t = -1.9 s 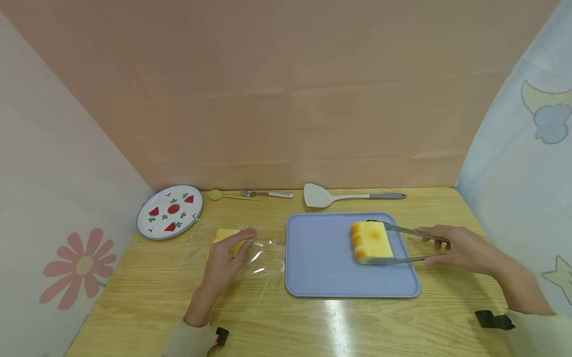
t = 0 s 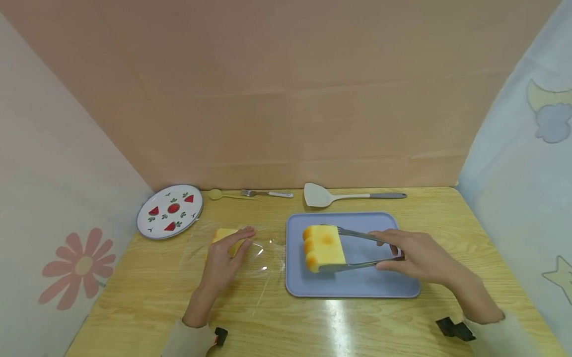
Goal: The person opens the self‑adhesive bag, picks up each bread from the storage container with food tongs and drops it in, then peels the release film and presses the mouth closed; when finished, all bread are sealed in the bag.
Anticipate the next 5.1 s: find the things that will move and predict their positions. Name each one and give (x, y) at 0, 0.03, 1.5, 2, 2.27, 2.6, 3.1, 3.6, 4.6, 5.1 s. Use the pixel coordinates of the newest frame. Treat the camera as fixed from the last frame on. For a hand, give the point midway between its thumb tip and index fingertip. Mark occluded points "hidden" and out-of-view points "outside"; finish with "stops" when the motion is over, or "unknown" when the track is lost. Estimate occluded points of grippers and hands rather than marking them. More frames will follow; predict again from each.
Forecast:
metal food tongs: (361, 250) (359, 250) (317, 247) (314, 247) (310, 248) (309, 253) (303, 253) (294, 255) (285, 255) (285, 254)
thick yellow bread slice: (324, 248) (322, 248) (283, 247) (281, 245) (277, 245) (277, 249) (270, 251) (262, 251) (255, 251) (255, 251)
right hand: (378, 256) (376, 256) (334, 247) (330, 250) (328, 252) (328, 256) (321, 258) (311, 261) (298, 260) (300, 261)

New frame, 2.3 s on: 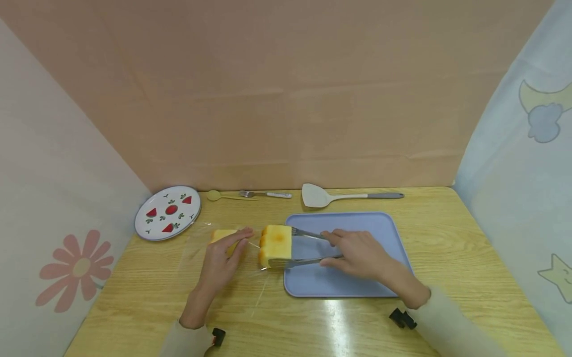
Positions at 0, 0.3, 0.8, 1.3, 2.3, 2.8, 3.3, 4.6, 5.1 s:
metal food tongs: (308, 249) (307, 254) (301, 254) (292, 256) (283, 255) (283, 255) (284, 256) (296, 256) (320, 251)
thick yellow bread slice: (275, 246) (275, 250) (268, 252) (260, 252) (253, 252) stops
right hand: (326, 253) (326, 257) (319, 258) (309, 261) (296, 261) (298, 262) (300, 261) (315, 262) (338, 258)

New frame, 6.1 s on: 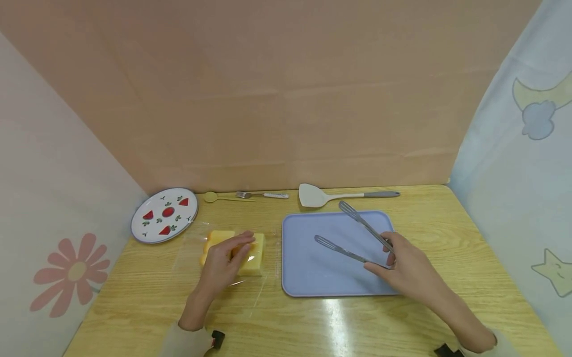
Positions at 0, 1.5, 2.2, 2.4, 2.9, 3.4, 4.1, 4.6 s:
metal food tongs: (361, 241) (443, 249) stops
right hand: (378, 253) (459, 257) (455, 264) (455, 263) (455, 257) (455, 256) (462, 233) (438, 234)

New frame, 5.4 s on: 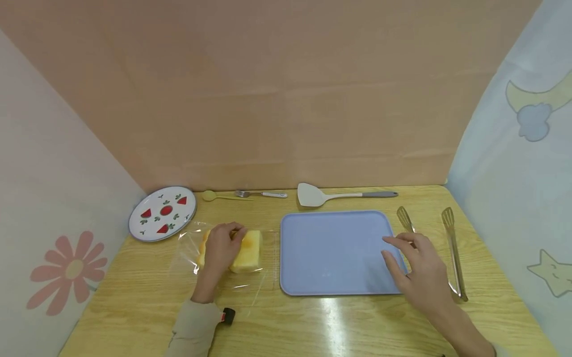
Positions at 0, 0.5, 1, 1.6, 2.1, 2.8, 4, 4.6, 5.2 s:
thick yellow bread slice: (247, 251) (247, 249) (244, 246) (240, 231) (248, 229) (247, 234) (239, 229) (242, 227) (224, 233)
thick yellow bread slice: (211, 247) (213, 249) (224, 254) (229, 254) (240, 255) (242, 265) (239, 256) (238, 254) (227, 252)
clear self-adhesive plastic bag: (226, 254) (229, 252) (233, 250) (237, 244) (244, 246) (245, 253) (241, 247) (242, 244) (229, 238)
left hand: (248, 232) (241, 227) (230, 221) (217, 216) (218, 219) (218, 212) (208, 220) (204, 215) (194, 214)
right hand: (391, 249) (344, 263) (308, 277) (277, 268) (255, 242) (257, 235) (271, 226) (273, 225) (261, 234)

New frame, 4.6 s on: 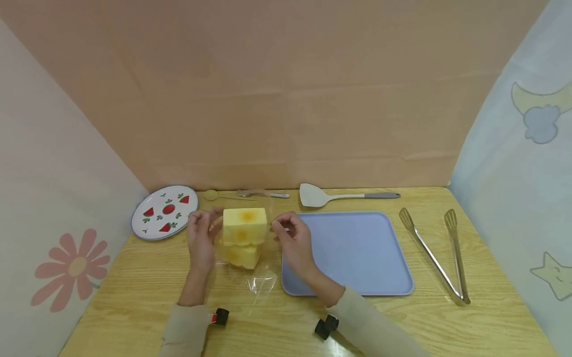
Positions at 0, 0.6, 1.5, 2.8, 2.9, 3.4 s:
thick yellow bread slice: (245, 226) (227, 232) (234, 227) stops
thick yellow bread slice: (241, 254) (229, 252) (242, 252) (229, 257) (237, 256) (236, 256)
clear self-adhesive plastic bag: (244, 244) (232, 237) (240, 238) stops
left hand: (207, 215) (198, 213) (204, 215) (200, 215) (197, 213) (189, 213)
right hand: (275, 225) (264, 234) (272, 229) (271, 232) (275, 229) (275, 226)

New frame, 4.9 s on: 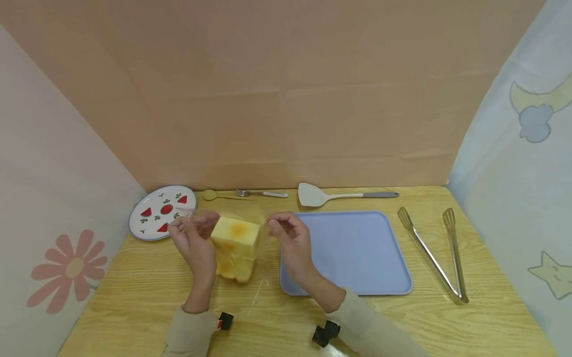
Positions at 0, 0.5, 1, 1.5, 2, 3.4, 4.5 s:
thick yellow bread slice: (236, 238) (236, 239) (239, 241) (251, 251) (253, 252) (247, 247) (235, 244)
thick yellow bread slice: (235, 267) (236, 272) (241, 276) (245, 279) (243, 283) (242, 284) (235, 278)
clear self-adhesive plastic bag: (237, 247) (238, 252) (242, 255) (249, 265) (250, 268) (249, 270) (239, 259)
left hand: (184, 218) (187, 216) (210, 218) (262, 227) (257, 229) (251, 233) (175, 213)
right hand: (271, 224) (269, 225) (265, 228) (260, 231) (259, 236) (255, 241) (267, 228)

